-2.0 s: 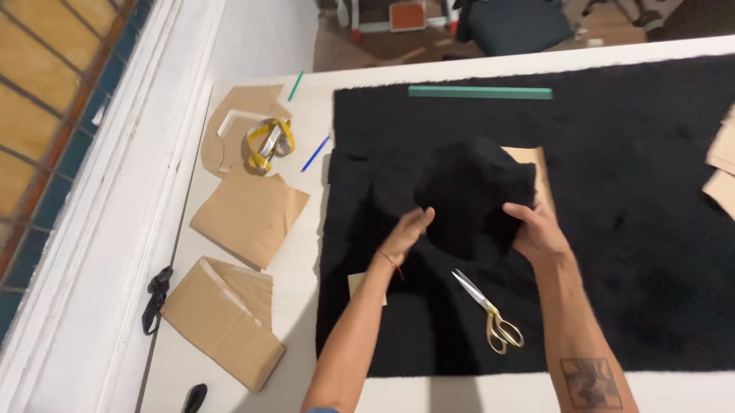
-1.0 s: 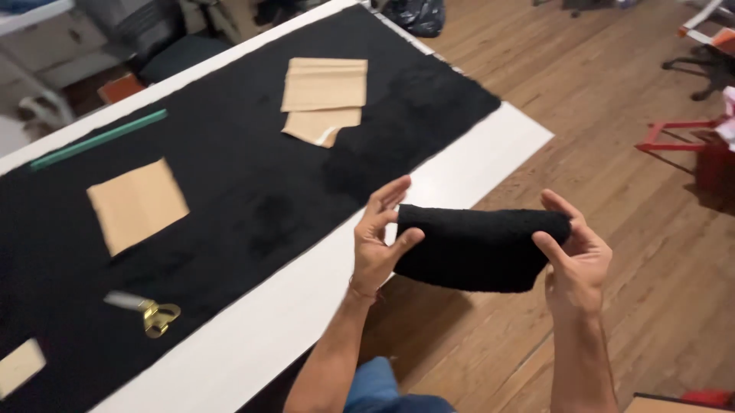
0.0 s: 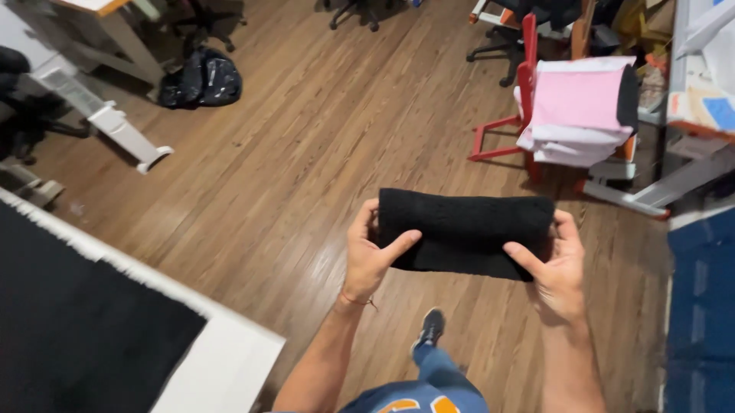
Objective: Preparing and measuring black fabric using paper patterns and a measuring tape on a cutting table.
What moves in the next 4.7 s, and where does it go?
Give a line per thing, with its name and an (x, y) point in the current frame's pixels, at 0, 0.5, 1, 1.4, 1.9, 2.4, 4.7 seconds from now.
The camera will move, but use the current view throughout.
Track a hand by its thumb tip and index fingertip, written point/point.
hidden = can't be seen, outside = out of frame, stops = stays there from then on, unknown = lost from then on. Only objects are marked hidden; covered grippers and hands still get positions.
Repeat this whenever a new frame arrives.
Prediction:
small cut black fabric piece: (464, 234) (470, 24) outside outside outside outside hidden
left hand: (417, 233)/(402, 205) (444, 30)/(428, 15) outside outside outside outside outside
right hand: (508, 247)/(533, 212) (502, 31)/(516, 1) outside outside outside outside outside

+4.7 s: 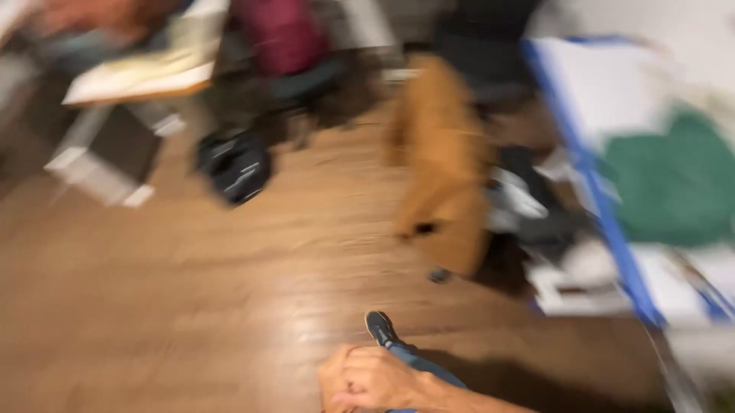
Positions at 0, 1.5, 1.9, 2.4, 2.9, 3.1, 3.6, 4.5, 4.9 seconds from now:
left hand: outside/(362, 395) outside outside outside outside outside outside outside outside
right hand: (340, 398)/(356, 386) outside outside outside outside outside outside outside outside

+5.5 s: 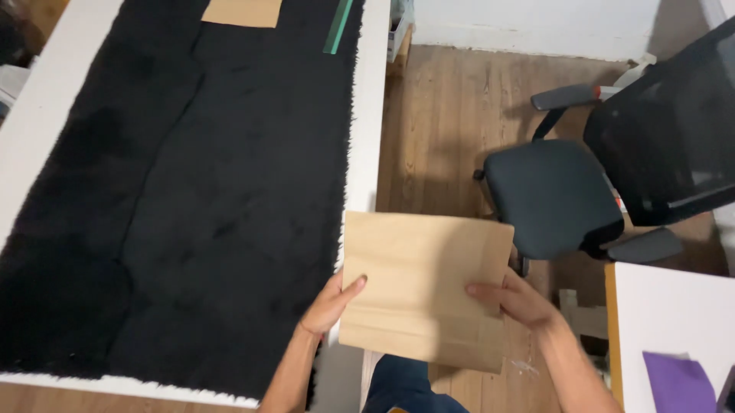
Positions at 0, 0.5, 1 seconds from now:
large taped bodice paper pattern: (425, 287) (490, 118) outside
left hand: (365, 278)/(373, 259) (405, 96)/(416, 119) outside
right hand: (473, 286)/(464, 262) (547, 100)/(541, 112) outside

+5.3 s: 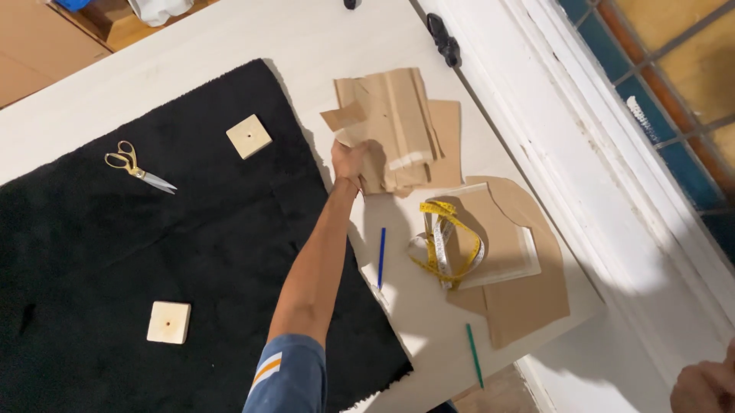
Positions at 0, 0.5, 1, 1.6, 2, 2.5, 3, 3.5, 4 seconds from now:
large taped bodice paper pattern: (385, 126) (362, 94) (381, 101) (381, 101) (381, 101) hidden hidden hidden hidden
square paper pattern: (444, 143) (424, 92) hidden hidden hidden hidden hidden hidden hidden
left hand: (370, 143)/(361, 130) (359, 112)/(342, 106) (362, 157)/(340, 142) (241, 403)/(231, 384) outside outside outside outside outside

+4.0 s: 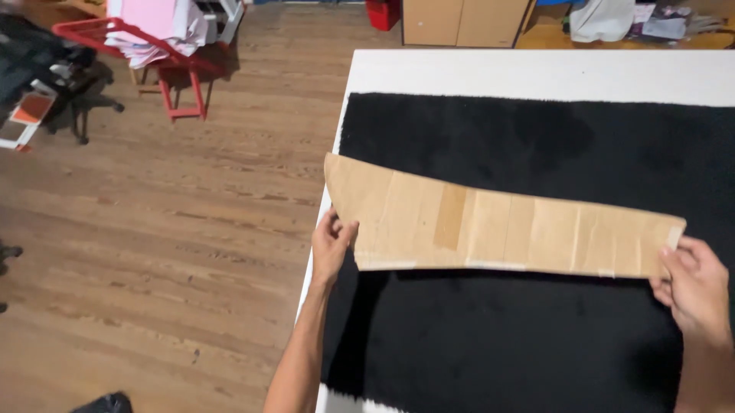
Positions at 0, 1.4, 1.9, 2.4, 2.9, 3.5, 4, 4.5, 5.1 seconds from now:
long sleeve paper pattern: (494, 227) (471, 142) (473, 139) (477, 140) (475, 136) (449, 112) stops
left hand: (356, 224)/(352, 212) (378, 126)/(371, 116) (395, 107)/(384, 90) (385, 105)/(369, 88) (385, 105)/(369, 86) (450, 200)/(441, 172) outside/(603, 380) outside outside
right hand: (662, 251)/(663, 243) (580, 119)/(591, 121) (531, 114)/(551, 99) (511, 116)/(535, 96) (514, 117)/(537, 98) (540, 339)/(561, 323) outside outside outside

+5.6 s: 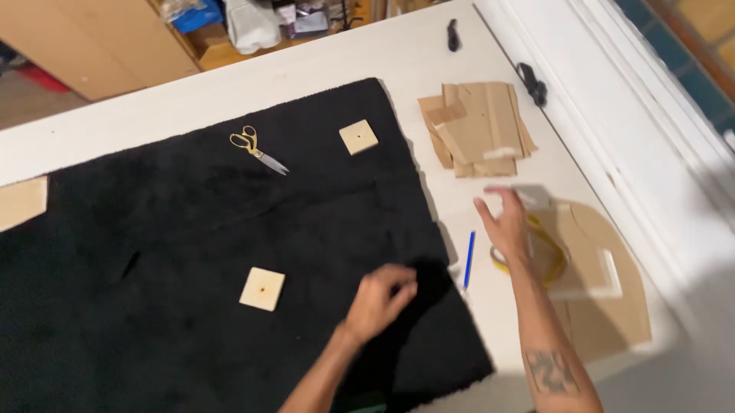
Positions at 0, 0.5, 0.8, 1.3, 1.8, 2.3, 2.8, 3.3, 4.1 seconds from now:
square paper pattern: hidden hidden (439, 111) (337, 260) (400, 275) (471, 163) (465, 162) stops
front bodice paper pattern: hidden hidden (414, 114) (362, 215) (288, 326) outside (109, 409) (197, 393) outside
yellow and white measuring tape: (542, 252) (542, 252) (542, 252) (542, 252) (542, 252) (542, 252) (542, 252) (542, 252) (491, 273)
left hand: (414, 287)/(412, 275) (449, 155)/(434, 129) (427, 149)/(416, 112) (321, 318)/(302, 286) outside/(243, 412) outside outside outside outside
right hand: (474, 202)/(486, 191) (455, 178)/(475, 133) (465, 169)/(482, 136) (346, 344)/(342, 258) (403, 309)/(402, 289) (482, 181)/(480, 168) (518, 204)/(516, 196) (566, 281)/(555, 273) (482, 291)/(487, 291)

